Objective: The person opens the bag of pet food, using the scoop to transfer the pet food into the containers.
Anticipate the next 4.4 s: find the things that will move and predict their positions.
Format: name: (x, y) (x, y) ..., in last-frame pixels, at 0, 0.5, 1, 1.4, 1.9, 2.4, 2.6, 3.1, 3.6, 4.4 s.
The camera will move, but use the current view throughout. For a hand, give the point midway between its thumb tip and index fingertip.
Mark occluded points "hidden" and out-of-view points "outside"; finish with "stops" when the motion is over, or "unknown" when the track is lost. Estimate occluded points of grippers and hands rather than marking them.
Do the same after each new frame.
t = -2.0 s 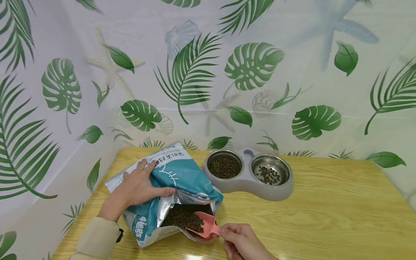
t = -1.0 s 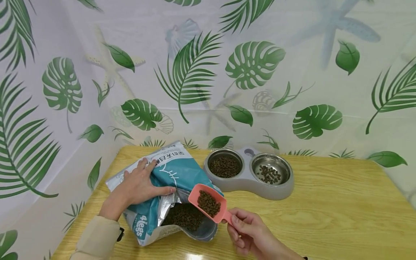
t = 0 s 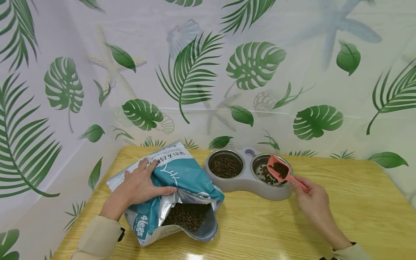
pink plastic scoop: (281, 171) (286, 167) (280, 168) (283, 168) (247, 191) (213, 221) (204, 220) (196, 235) (196, 228) (203, 223)
right hand: (291, 173) (292, 171) (286, 172) (290, 173) (269, 193) (237, 217) (227, 220) (217, 234) (210, 231) (223, 231)

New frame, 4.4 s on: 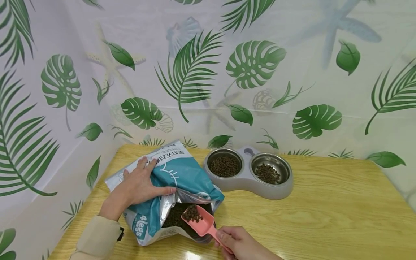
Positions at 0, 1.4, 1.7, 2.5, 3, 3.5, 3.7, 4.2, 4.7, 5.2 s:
pink plastic scoop: (202, 222) (280, 170) (283, 171) (288, 167) (273, 168) (282, 167) (283, 165) (253, 189) (218, 224) (203, 231)
right hand: (222, 230) (288, 178) (293, 176) (294, 174) (280, 176) (290, 175) (294, 173) (271, 194) (237, 226) (216, 232)

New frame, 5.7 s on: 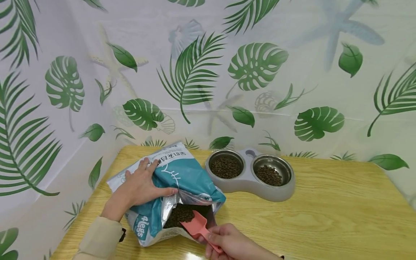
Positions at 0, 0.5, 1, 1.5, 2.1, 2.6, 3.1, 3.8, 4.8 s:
pink plastic scoop: (198, 227) (204, 223) (208, 227) (225, 201) (282, 171) (290, 170) (290, 169) (283, 167) (221, 224)
right hand: (209, 230) (219, 229) (226, 233) (241, 208) (291, 177) (296, 174) (295, 174) (290, 174) (242, 227)

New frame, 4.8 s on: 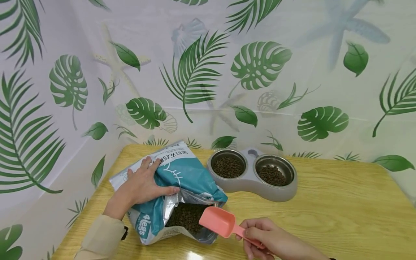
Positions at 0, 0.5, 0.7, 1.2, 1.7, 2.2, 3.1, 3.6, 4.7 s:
pink plastic scoop: (222, 224) (208, 223) (205, 214) (201, 220) (205, 227) (199, 222) (208, 213) (232, 191) (289, 170)
right hand: (244, 227) (222, 231) (222, 222) (220, 224) (217, 228) (216, 227) (229, 220) (251, 198) (297, 172)

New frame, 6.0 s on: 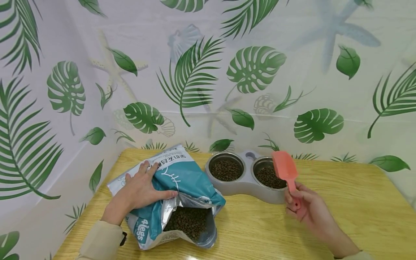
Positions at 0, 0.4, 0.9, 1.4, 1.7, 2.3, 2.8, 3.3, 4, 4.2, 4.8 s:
pink plastic scoop: (287, 171) (246, 212) (238, 230) (211, 237) (204, 236) (198, 229) (200, 230) (203, 230) (218, 207) (235, 192) (283, 175)
right hand: (288, 183) (259, 216) (252, 231) (224, 239) (215, 232) (206, 230) (216, 235) (222, 237) (237, 220) (250, 205) (285, 184)

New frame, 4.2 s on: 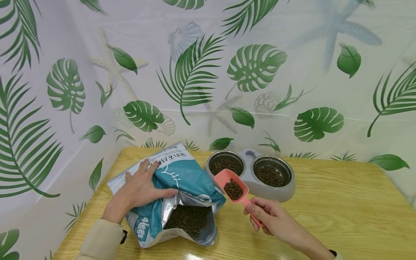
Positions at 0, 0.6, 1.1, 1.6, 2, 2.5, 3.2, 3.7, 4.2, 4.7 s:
pink plastic scoop: (235, 190) (283, 173) (287, 173) (277, 171) (286, 170) (283, 166) (227, 215) (205, 227) (203, 220) (203, 228)
right hand: (249, 203) (285, 182) (290, 179) (283, 181) (289, 178) (289, 174) (249, 213) (220, 233) (216, 231) (213, 224)

